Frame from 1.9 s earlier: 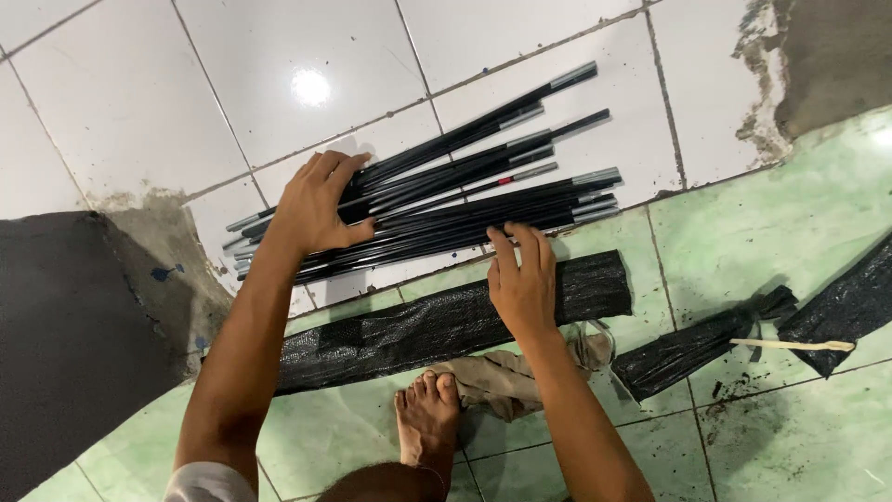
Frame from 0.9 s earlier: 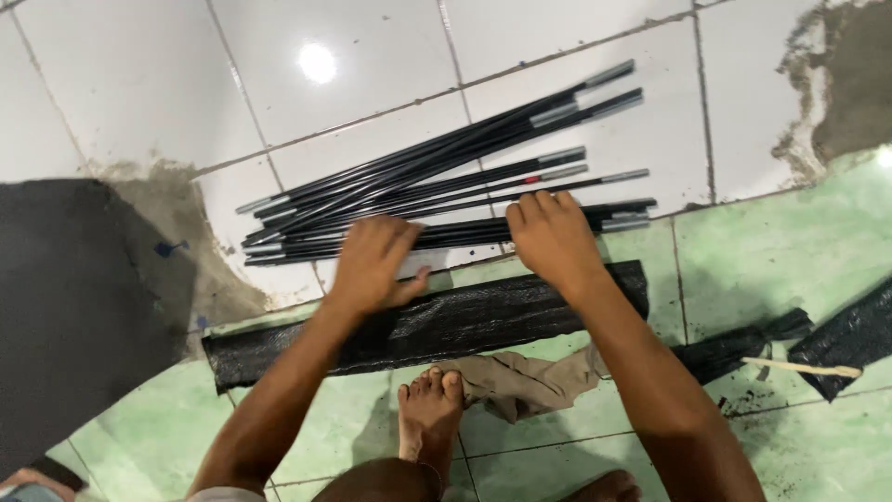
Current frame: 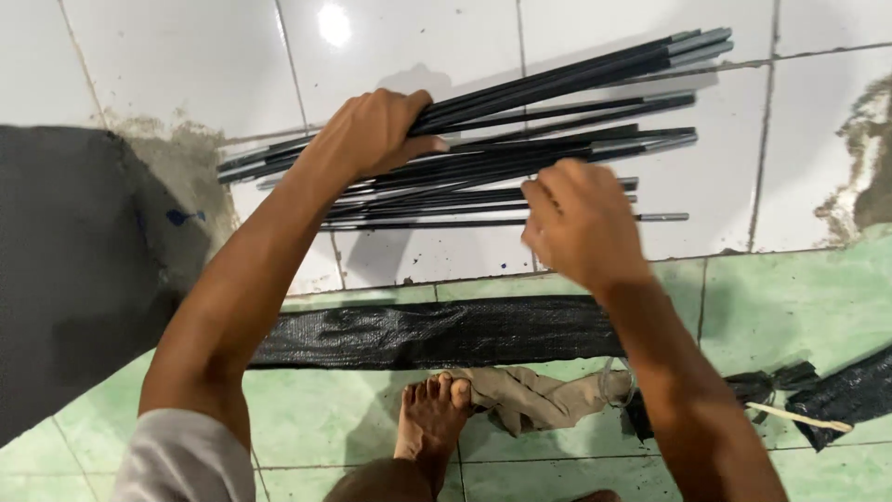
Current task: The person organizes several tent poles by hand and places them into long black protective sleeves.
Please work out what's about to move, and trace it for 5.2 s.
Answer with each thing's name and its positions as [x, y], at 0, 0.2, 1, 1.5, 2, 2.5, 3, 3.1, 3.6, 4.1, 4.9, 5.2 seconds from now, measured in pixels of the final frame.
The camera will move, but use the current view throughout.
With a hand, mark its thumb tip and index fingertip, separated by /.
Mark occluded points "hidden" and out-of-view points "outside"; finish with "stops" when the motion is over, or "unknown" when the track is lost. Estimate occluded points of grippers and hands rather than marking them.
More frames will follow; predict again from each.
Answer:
black tent pole bundle with red band: [481, 204] [485, 201] [487, 256] [491, 296] [492, 330] [485, 340] [477, 332] [476, 328] [492, 347] [473, 339] stops
large black tent pole bundle: [481, 109] [486, 105] [474, 77] [441, 149] [441, 149] [441, 149] [441, 149] [441, 149] [441, 150] [423, 121] [427, 97] [427, 97]
left hand: [439, 141]/[417, 113] [444, 152]/[415, 116] [441, 215]/[459, 62] [428, 209]/[426, 193] [427, 227]/[436, 208] [409, 368]/[416, 319] [408, 360]/[409, 342] [408, 360]/[404, 339] [387, 255]/[388, 236] [371, 164]/[377, 139] [461, 268]/[455, 186] [444, 246]/[439, 213]
right hand: [541, 213]/[533, 185] [529, 225]/[519, 179] [539, 253]/[535, 247] [512, 302]/[524, 295] [531, 342]/[548, 329] [521, 358]/[520, 345] [522, 411]/[528, 398] [531, 401]/[535, 389] [530, 361]/[523, 335] [493, 345]/[488, 324] [499, 359]/[499, 333] [499, 349]/[496, 334]

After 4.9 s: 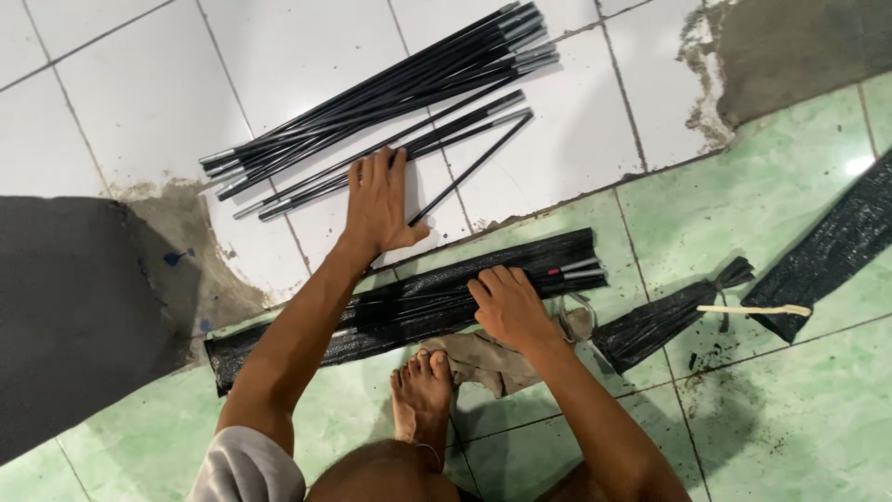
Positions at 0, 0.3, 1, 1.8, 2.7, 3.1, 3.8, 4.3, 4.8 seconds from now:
black tent pole bundle with red band: [453, 296] [453, 300] [521, 257] [810, 375] [786, 286] [768, 213] [790, 186] hidden hidden
long black pole sleeve: [407, 312] [407, 312] [407, 312] [443, 303] [437, 324] [440, 331] [564, 281] [698, 295] [704, 490]
left hand: [421, 226]/[397, 152] [406, 213]/[395, 185] [479, 309]/[495, 273] [584, 259]/[616, 239] [603, 280]/[634, 283] [621, 273]/[631, 268] [732, 238]/[739, 215] unknown
right hand: [480, 308]/[474, 282] [478, 299]/[472, 285] [503, 270]/[505, 263] outside outside [780, 189]/[767, 202] [722, 245]/[679, 195] unknown

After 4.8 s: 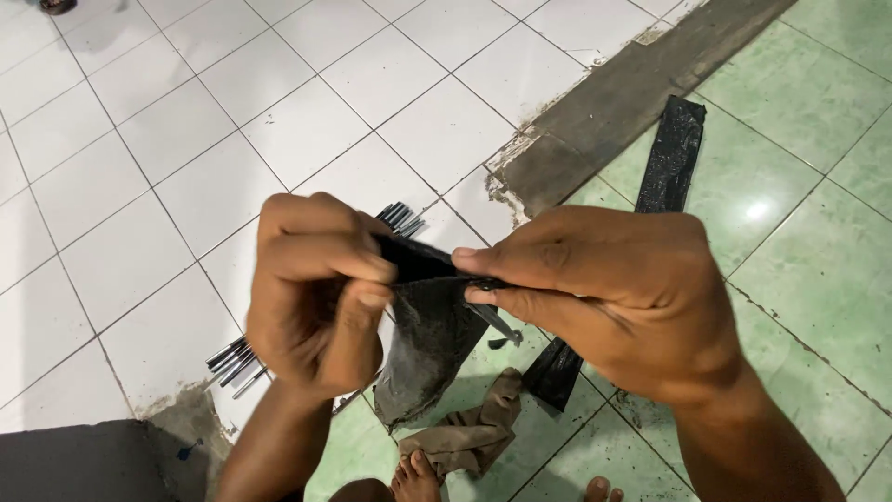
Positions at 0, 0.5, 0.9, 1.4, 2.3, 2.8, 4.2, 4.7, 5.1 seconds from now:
long black pole sleeve: [425, 335] [523, 308] [416, 391] [417, 389] [427, 364] [452, 339] [394, 355] [402, 348] [422, 334]
small blue fabric pouch: outside outside outside outside [511, 320] [488, 336] [486, 338] [513, 350] [551, 343]
left hand: [399, 298]/[375, 244] [489, 380]/[501, 325] [434, 405]/[424, 365] [458, 360]/[464, 322] [465, 326]/[481, 322] [446, 343]/[458, 337] [472, 321]/[469, 328] [477, 323]/[480, 303] [507, 344]/[514, 303]
right hand: [486, 302]/[469, 256] [667, 268]/[659, 253] outside/[795, 461] outside [543, 315]/[529, 299] [518, 324]/[501, 318] [505, 344]/[486, 329] [529, 355]/[504, 340] [557, 354]/[537, 341]

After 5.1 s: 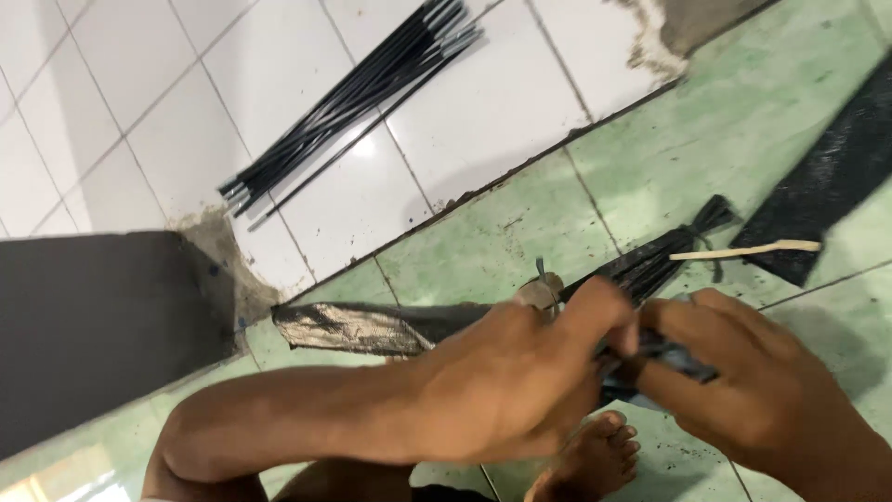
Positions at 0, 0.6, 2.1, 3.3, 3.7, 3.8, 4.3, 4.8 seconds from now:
long black pole sleeve: [418, 329] outside hidden hidden hidden hidden hidden hidden
small blue fabric pouch: [662, 365] outside hidden hidden hidden hidden hidden hidden
left hand: [574, 414]/[619, 342] outside/[599, 487] unknown
right hand: [666, 385]/[638, 356] outside unknown

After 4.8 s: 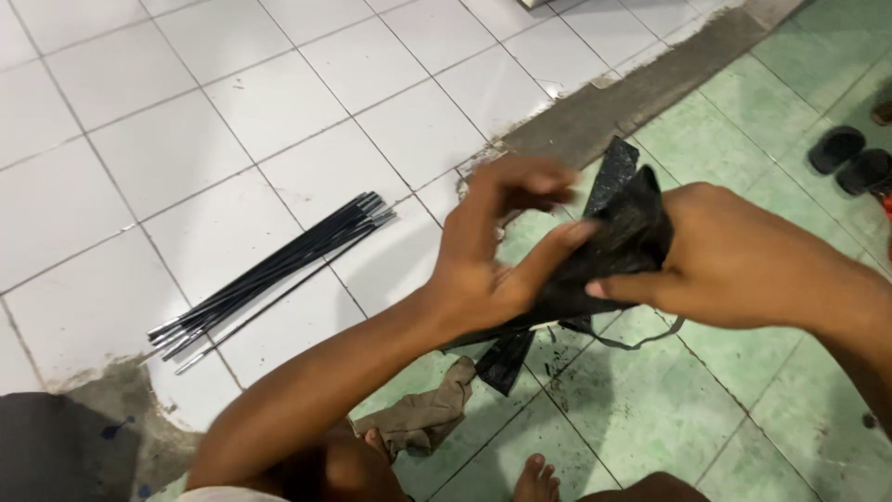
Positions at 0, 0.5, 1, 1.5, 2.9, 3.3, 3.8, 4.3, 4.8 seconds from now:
long black pole sleeve: [578, 279] [558, 296] [473, 356] [436, 383] [441, 368] [430, 371] [422, 376] stops
small blue fabric pouch: hidden hidden hidden hidden [552, 416] [577, 422] [606, 428] [613, 408] [624, 402]
left hand: [581, 230]/[552, 183] [470, 312]/[479, 294] [459, 332]/[457, 326] [436, 373]/[440, 369] [454, 383]/[465, 370] [459, 387]/[460, 356] [443, 408]/[454, 365] [479, 409]/[492, 381] [477, 408]/[486, 378]
right hand: [607, 295]/[643, 279] [670, 294]/[695, 310] [635, 381]/[630, 394] [553, 426]/[542, 423] [536, 425]/[525, 408] [541, 421]/[534, 405] [629, 441]/[625, 425] [620, 430]/[648, 414] [558, 419]/[559, 409]

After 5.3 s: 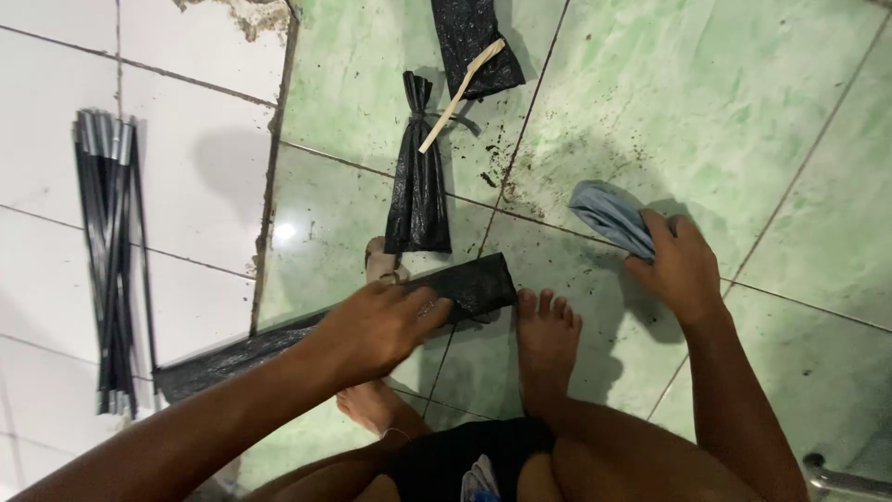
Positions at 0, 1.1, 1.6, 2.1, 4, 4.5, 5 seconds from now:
long black pole sleeve: [334, 332] [384, 323] outside hidden hidden outside outside
small blue fabric pouch: [616, 219] [534, 292] [593, 205] [708, 184] hidden hidden hidden
left hand: [420, 332]/[442, 301] [496, 321]/[504, 311] outside unknown
right hand: [629, 263]/[646, 213] [597, 280]/[574, 277] [610, 255]/[618, 244] [696, 246]/[713, 226] unknown

